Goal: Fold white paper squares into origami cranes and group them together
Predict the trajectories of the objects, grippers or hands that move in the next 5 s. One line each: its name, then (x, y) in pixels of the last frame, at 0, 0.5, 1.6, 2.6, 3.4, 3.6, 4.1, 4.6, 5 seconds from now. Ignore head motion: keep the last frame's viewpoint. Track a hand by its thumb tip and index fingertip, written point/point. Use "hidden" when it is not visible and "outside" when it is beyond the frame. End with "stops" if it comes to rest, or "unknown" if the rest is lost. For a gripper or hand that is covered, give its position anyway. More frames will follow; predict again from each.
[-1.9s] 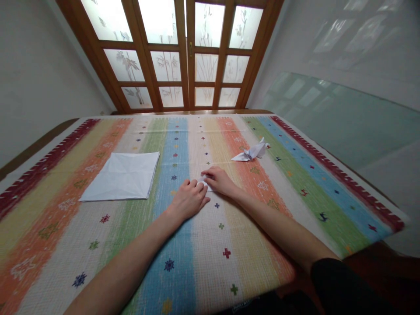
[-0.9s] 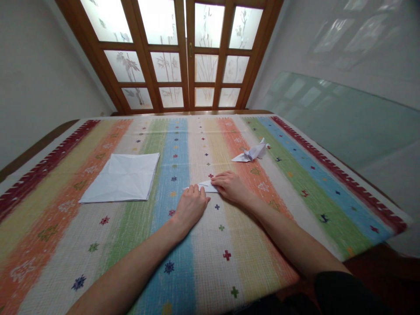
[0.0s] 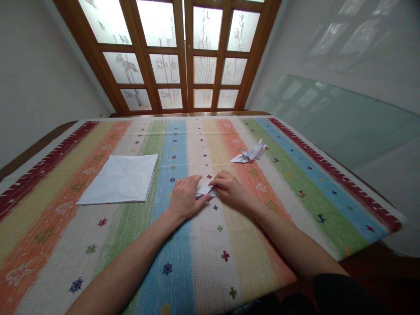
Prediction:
white origami paper crane: (205, 186) (200, 177) (202, 178) (199, 180) (200, 181) (200, 182) (193, 179) (184, 178) (185, 178)
left hand: (209, 194)/(203, 181) (199, 180)/(197, 182) (204, 185)/(199, 189) (206, 184)/(205, 183) (206, 185)/(194, 180) (204, 184)/(196, 181) (196, 179)/(192, 178) stops
right hand: (213, 187)/(208, 188) (216, 175)/(221, 163) (205, 184)/(206, 185) (209, 188)/(207, 183) (204, 184)/(205, 183) (203, 186)/(205, 185) (199, 195)/(202, 190) (198, 195)/(204, 198) (198, 196)/(206, 199)

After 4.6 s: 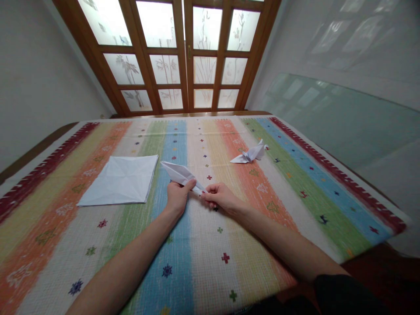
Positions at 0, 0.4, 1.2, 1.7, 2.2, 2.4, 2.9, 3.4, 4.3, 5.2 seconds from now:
white origami paper crane: (184, 179) (185, 179) (182, 177) (201, 179) (213, 174) (217, 172) (193, 181) (203, 189) (207, 190) (207, 189)
left hand: (195, 180)/(193, 182) (196, 180)/(193, 182) (192, 178)/(189, 182) (202, 185)/(195, 175) (200, 182)/(198, 182) (205, 187)/(203, 176) (190, 176)/(190, 180) (199, 182)/(194, 179) (199, 195)/(203, 181) (204, 188)/(201, 186)
right hand: (199, 196)/(204, 199) (198, 197)/(206, 200) (201, 195)/(205, 204) (208, 184)/(207, 183) (216, 176)/(218, 175) (215, 178)/(216, 176) (207, 190)/(207, 181) (208, 189)/(209, 179) (215, 188)/(208, 182) (209, 188)/(210, 187)

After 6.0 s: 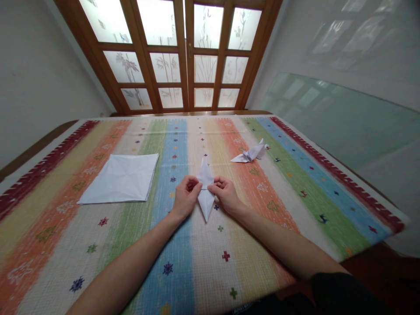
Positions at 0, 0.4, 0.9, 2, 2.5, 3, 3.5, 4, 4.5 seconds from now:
white origami paper crane: (205, 190) (202, 182) (200, 183) (205, 180) (204, 179) (205, 177) (207, 179) (205, 179) (205, 187)
left hand: (202, 184)/(198, 185) (212, 193)/(208, 183) (199, 179)/(198, 179) (205, 186)/(204, 191) (205, 185)/(200, 189) (206, 187)/(198, 183) (206, 187)/(203, 185) (202, 185)/(197, 185) (210, 191)/(207, 194)
right hand: (207, 186)/(211, 184) (205, 194)/(203, 185) (216, 185)/(206, 177) (206, 186)/(215, 185) (206, 187)/(208, 184) (206, 186)/(211, 186) (205, 189)/(208, 185) (206, 188)/(210, 182) (209, 194)/(209, 191)

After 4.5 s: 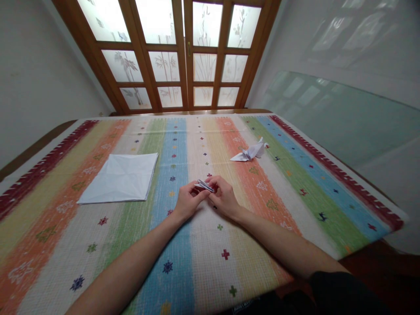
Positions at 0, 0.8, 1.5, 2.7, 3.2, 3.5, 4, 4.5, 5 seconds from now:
white origami paper crane: (205, 186) (204, 186) (199, 184) (207, 176) (207, 175) (204, 175) (193, 179) (198, 180) (201, 185)
left hand: (210, 190)/(206, 192) (204, 191)/(201, 198) (193, 185)/(193, 191) (191, 174)/(190, 179) (190, 173)/(191, 178) (187, 172)/(188, 172) (196, 180)/(187, 171) (198, 182)/(193, 172) (204, 183)/(203, 181)
right hand: (209, 192)/(209, 190) (204, 196)/(207, 193) (211, 188)/(216, 192) (224, 175)/(229, 178) (226, 175)/(231, 176) (220, 176)/(223, 178) (207, 186)/(207, 188) (212, 193)/(212, 199) (207, 204)/(208, 211)

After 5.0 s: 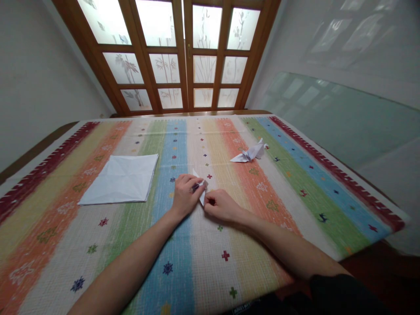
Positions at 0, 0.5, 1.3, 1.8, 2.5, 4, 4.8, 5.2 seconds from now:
left hand: (204, 184)/(203, 182) (204, 184)/(205, 187) (208, 188)/(209, 189) (209, 187)/(209, 188) (207, 188)/(206, 190) (194, 177)/(191, 174) (197, 179)/(189, 170) (193, 177)/(187, 173)
right hand: (207, 205)/(208, 212) (211, 189)/(207, 186) (212, 190)/(210, 193) (213, 190)/(206, 192) (208, 188)/(206, 189) (205, 188)/(209, 194) (204, 190)/(206, 196) (213, 180)/(216, 187)

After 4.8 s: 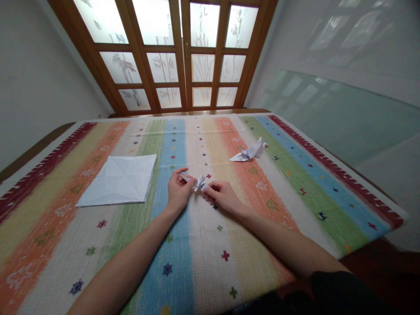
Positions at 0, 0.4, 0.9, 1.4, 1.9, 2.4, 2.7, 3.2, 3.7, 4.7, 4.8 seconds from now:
white origami paper crane: (199, 184) (203, 182) (205, 179) (229, 150) stops
creased white paper square: (121, 179) (121, 179) (121, 179) (121, 179) (121, 179) (121, 179) (119, 177) (125, 170) (193, 184) (204, 165) (210, 173)
left hand: (196, 179)/(188, 170) (192, 177)/(185, 173) (191, 176)/(183, 176) (190, 176)/(187, 178) (171, 182)/(169, 173) (133, 200)/(135, 195) (125, 196)/(126, 196) (120, 182)/(119, 184) (207, 209)/(211, 207) (178, 174)/(169, 159) (182, 179)/(173, 160)
right hand: (203, 190)/(205, 195) (212, 180)/(215, 186) (215, 178)/(219, 183) (235, 164)/(239, 162) (226, 170)/(227, 167) (224, 170)/(226, 168) (227, 170)/(228, 169) (230, 171)/(231, 172) (217, 196)/(207, 183) (228, 163)/(225, 164) (228, 173)/(226, 172)

